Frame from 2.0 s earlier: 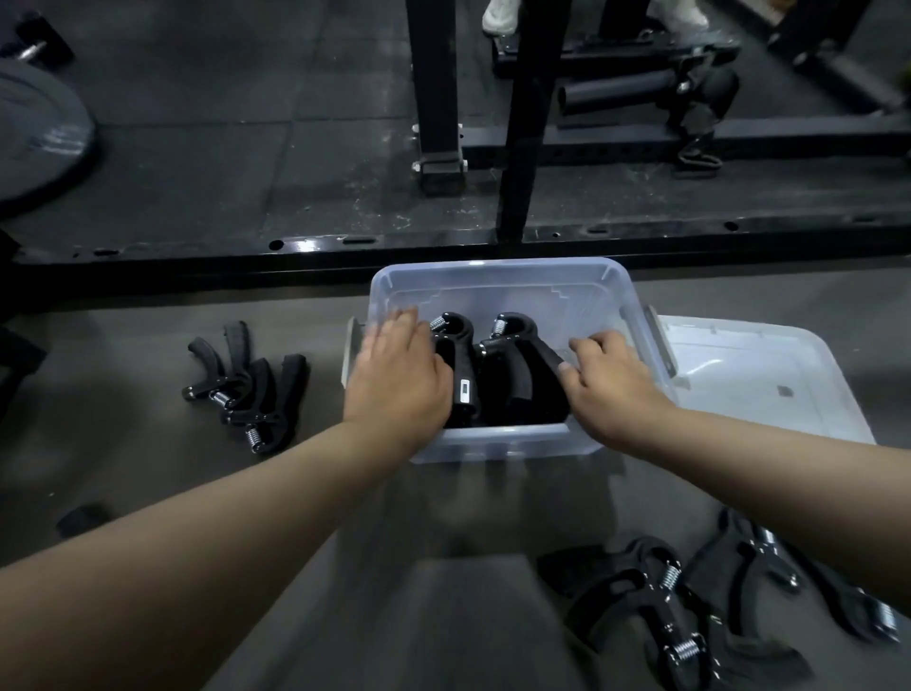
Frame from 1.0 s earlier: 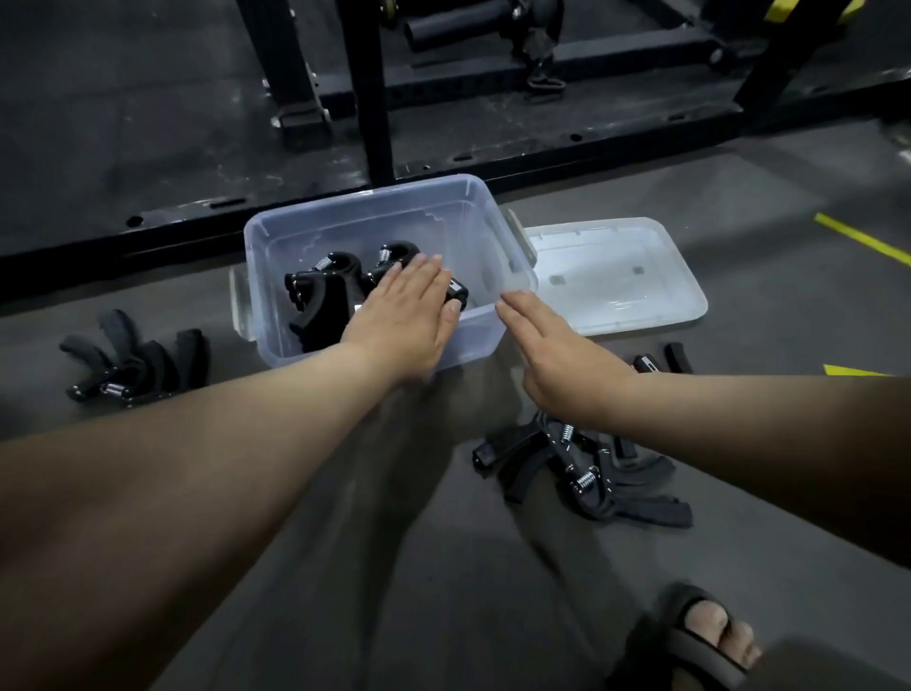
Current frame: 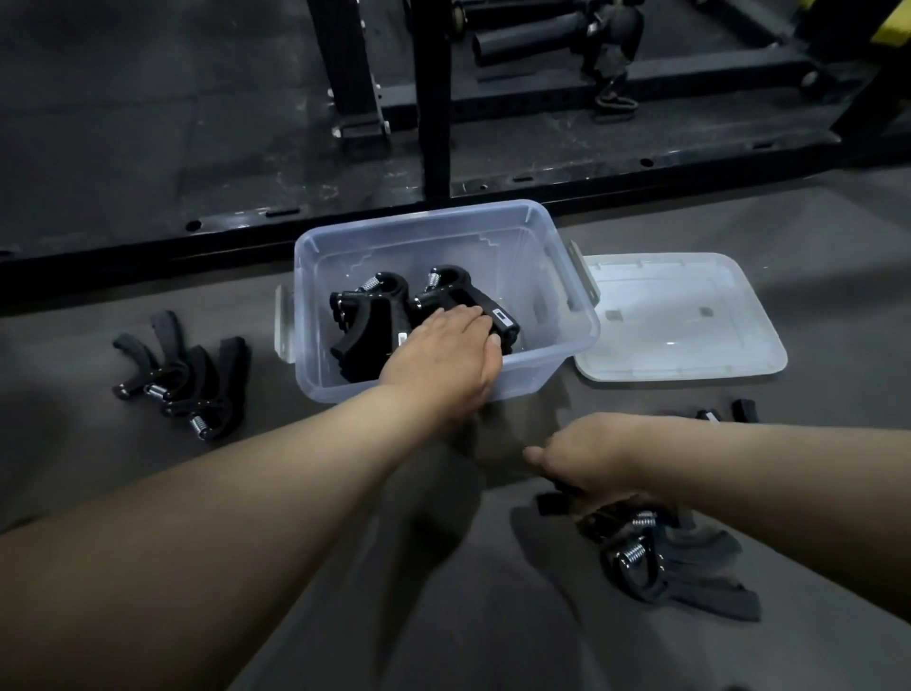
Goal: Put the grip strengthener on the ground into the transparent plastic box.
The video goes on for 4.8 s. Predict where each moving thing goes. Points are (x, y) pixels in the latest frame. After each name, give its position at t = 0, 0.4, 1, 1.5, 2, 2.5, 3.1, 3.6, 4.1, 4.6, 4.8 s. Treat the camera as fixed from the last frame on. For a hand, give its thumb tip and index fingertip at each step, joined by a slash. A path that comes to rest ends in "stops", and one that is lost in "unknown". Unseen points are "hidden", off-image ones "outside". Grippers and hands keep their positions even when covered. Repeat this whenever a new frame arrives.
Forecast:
black grip strengthener: (587, 499) (554, 360) (442, 279) (415, 257) (383, 301) (379, 316) stops
left hand: (495, 336)/(487, 310) (457, 310)/(465, 326) (444, 269)/(461, 283) (415, 239)/(420, 257) (410, 315)/(401, 312) (359, 314)/(361, 312) (361, 327)/(359, 323) (390, 309)/(373, 306) (540, 320)/(526, 285) (593, 331)/(592, 289) (593, 333)/(590, 290)
right hand: (565, 508)/(534, 451) (558, 308)/(594, 325) (485, 277)/(468, 292) (534, 324)/(515, 305) (533, 327)/(514, 316) (533, 327)/(513, 318) (532, 326)/(513, 316) (533, 328)/(514, 316) (544, 321)/(535, 298) (676, 485)/(655, 448) (669, 500)/(625, 451)

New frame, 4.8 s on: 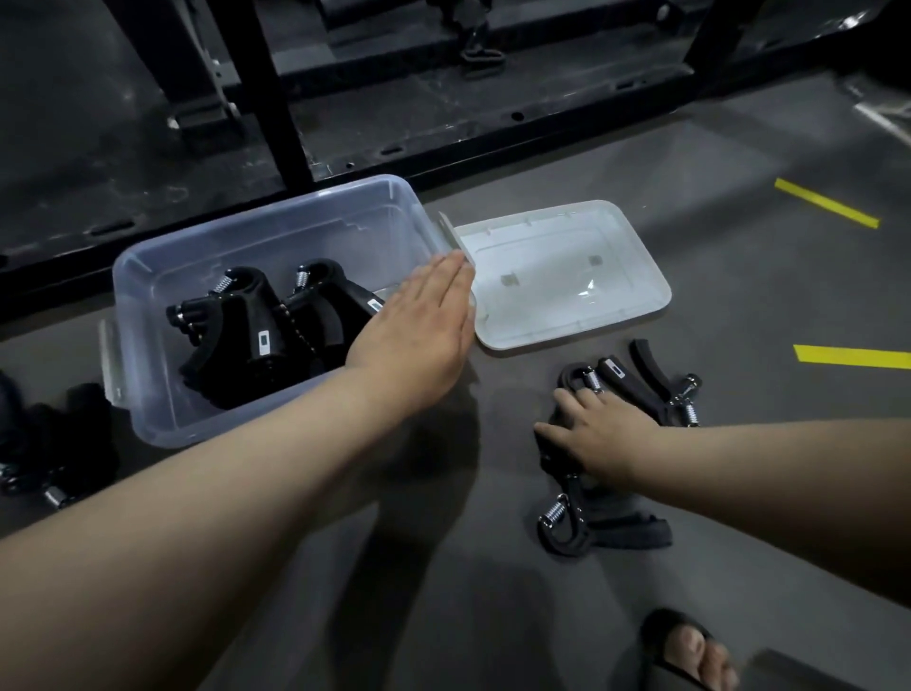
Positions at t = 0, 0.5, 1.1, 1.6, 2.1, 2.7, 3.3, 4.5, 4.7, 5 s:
black grip strengthener: (569, 416) (576, 409) (561, 371) (480, 252) (361, 241) (295, 270) (327, 292) (337, 294) stops
left hand: (466, 308)/(460, 262) (467, 306)/(460, 262) (467, 305)/(462, 257) (452, 281)/(461, 255) (385, 244)/(396, 249) (314, 267)/(316, 260) (333, 308)/(310, 303) (342, 311)/(317, 286) (346, 305)/(321, 286) (348, 297)/(315, 289)
right hand: (578, 453)/(533, 414) (544, 442)/(615, 398) (553, 390)/(555, 376) (476, 290)/(482, 260) (383, 313)/(383, 248) (416, 286)/(436, 230) (408, 294)/(403, 264) (408, 296)/(404, 274) stops

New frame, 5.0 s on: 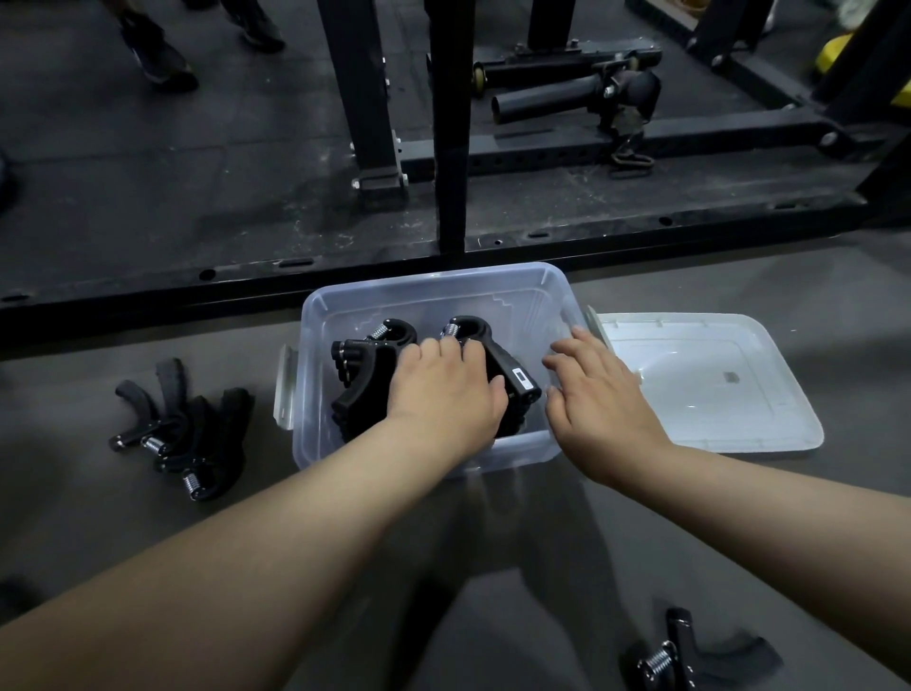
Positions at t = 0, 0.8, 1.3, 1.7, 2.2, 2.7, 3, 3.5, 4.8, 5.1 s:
black grip strengthener: (212, 443) (212, 443) (212, 443) (212, 443) (212, 443) (212, 443) (212, 443) (198, 437) (347, 344) (378, 355)
left hand: (495, 372)/(463, 357) (483, 378)/(463, 360) (461, 387)/(448, 375) (372, 439)/(359, 405) (308, 496)/(305, 433) (250, 467)/(248, 416) (218, 487)/(210, 486) (198, 440)/(192, 446) (294, 284)/(305, 284) (303, 381)/(323, 341)
right hand: (555, 385)/(548, 361) (557, 375)/(563, 334) (558, 385)/(555, 347) (556, 391)/(564, 358) (428, 443)/(448, 379) (265, 446)/(274, 385) (269, 429)/(281, 377) (274, 429)/(280, 373) (358, 354)/(362, 337) (403, 351)/(420, 353)

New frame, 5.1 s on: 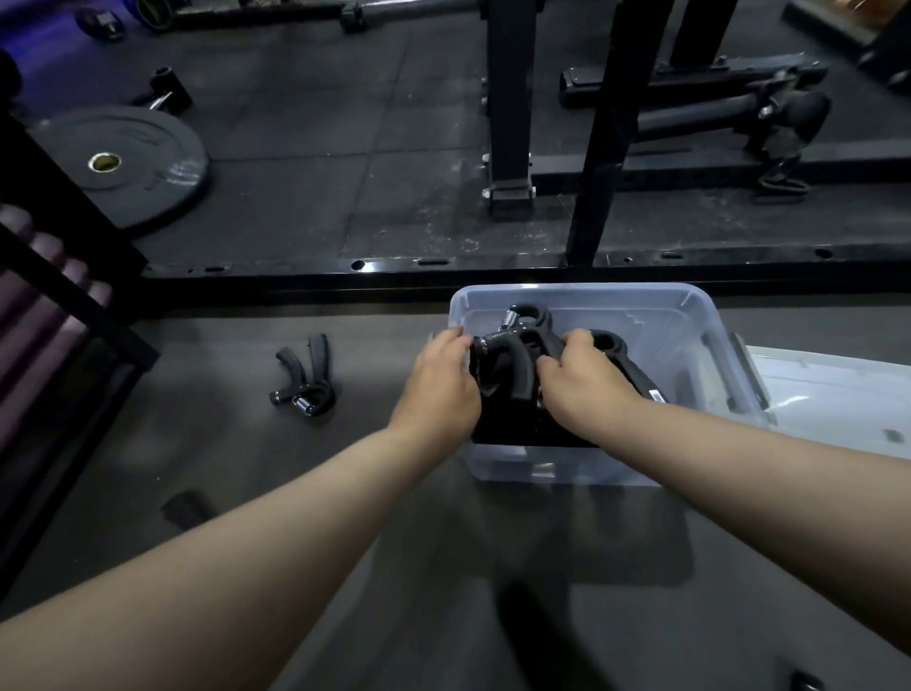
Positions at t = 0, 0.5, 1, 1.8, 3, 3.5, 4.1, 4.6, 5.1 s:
black grip strengthener: (305, 380) (305, 380) (305, 380) (305, 380) (305, 380) (321, 393) (356, 353) (513, 307) (604, 362)
left hand: (455, 367)/(471, 334) (483, 374)/(474, 340) (495, 376)/(489, 353) (461, 368)/(456, 337) (324, 418)/(316, 408) (346, 421)/(329, 407) (258, 287)/(310, 319) (425, 319)/(435, 312) (469, 354)/(470, 325)
right hand: (547, 352)/(558, 357) (525, 400)/(545, 335) (513, 399)/(538, 374) (485, 386)/(505, 339) (427, 381)/(443, 329) (429, 384)/(446, 334) (415, 377)/(424, 328) (527, 319)/(534, 320) (631, 359)/(642, 376)

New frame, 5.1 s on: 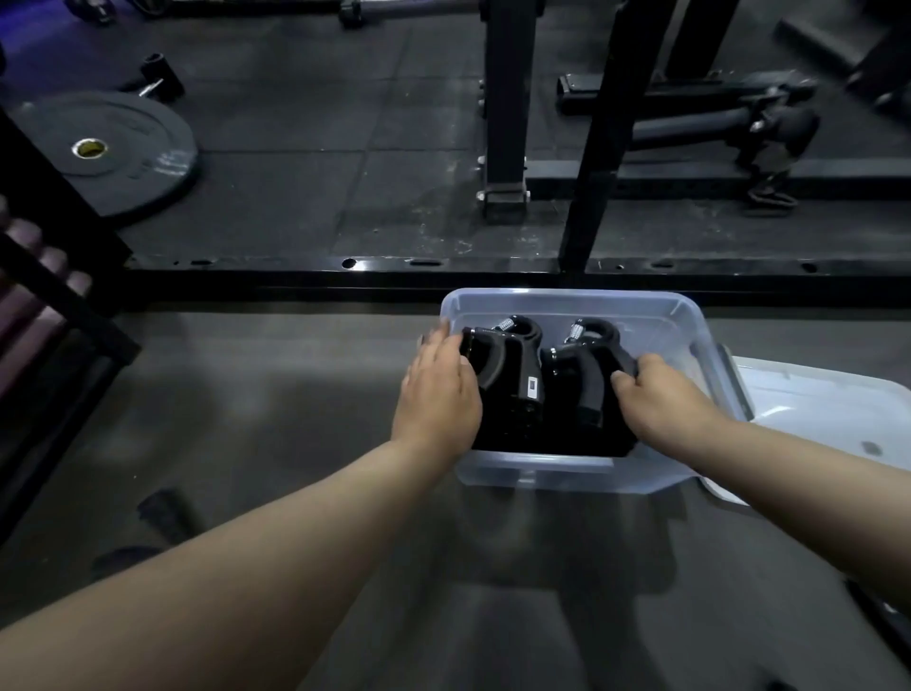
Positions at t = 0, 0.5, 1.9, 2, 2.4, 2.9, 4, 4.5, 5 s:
black grip strengthener: hidden outside outside outside outside outside (731, 645) (802, 536) (720, 361)
left hand: (457, 358)/(459, 328) (459, 356)/(461, 333) (491, 371)/(481, 337) (507, 380)/(495, 339) (636, 424)/(631, 373) (642, 433)/(639, 382) (639, 428)/(636, 379) (633, 412)/(625, 363) (623, 420)/(616, 375)
right hand: (619, 366)/(629, 384) (622, 384)/(632, 389) (573, 387)/(591, 332) (596, 389)/(620, 333) (662, 460)/(682, 395) (788, 588)/(710, 497) outside/(739, 609) (783, 536)/(801, 545) (697, 351)/(688, 369)

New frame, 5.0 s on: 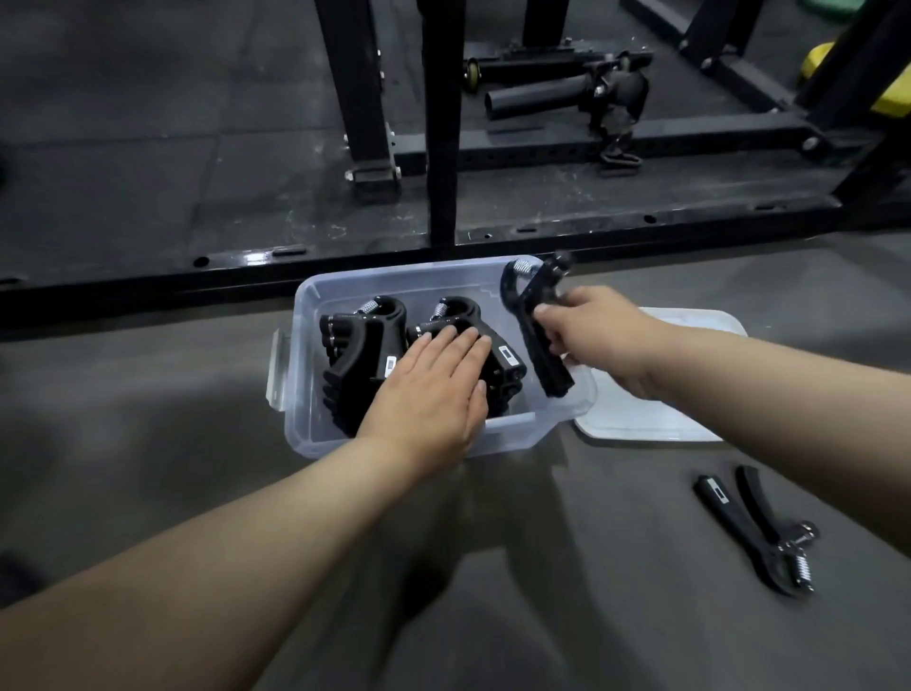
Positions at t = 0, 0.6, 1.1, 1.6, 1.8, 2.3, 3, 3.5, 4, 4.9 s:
black grip strengthener: (538, 316) (518, 357) (525, 385) hidden hidden hidden hidden hidden hidden hidden
black grip strengthener: (763, 531) (763, 531) (763, 531) (763, 531) (763, 531) (763, 531) (763, 531) (763, 531) (763, 531) (696, 519)
left hand: (479, 384)/(475, 342) (457, 380)/(453, 340) (453, 377)/(451, 344) (447, 368)/(448, 331) (350, 348)/(346, 319) (326, 359)/(316, 329) (325, 357)/(319, 332) (374, 361)/(363, 327) (523, 386)/(514, 348) (584, 404)/(582, 359)
right hand: (535, 309)/(531, 328) (509, 360)/(493, 367) (483, 379)/(480, 386) (474, 376)/(475, 387) (487, 374)/(485, 382) (494, 364)/(484, 381) (483, 360)/(476, 370) (534, 349)/(518, 336) (556, 420)/(564, 366) (653, 534)/(657, 535)

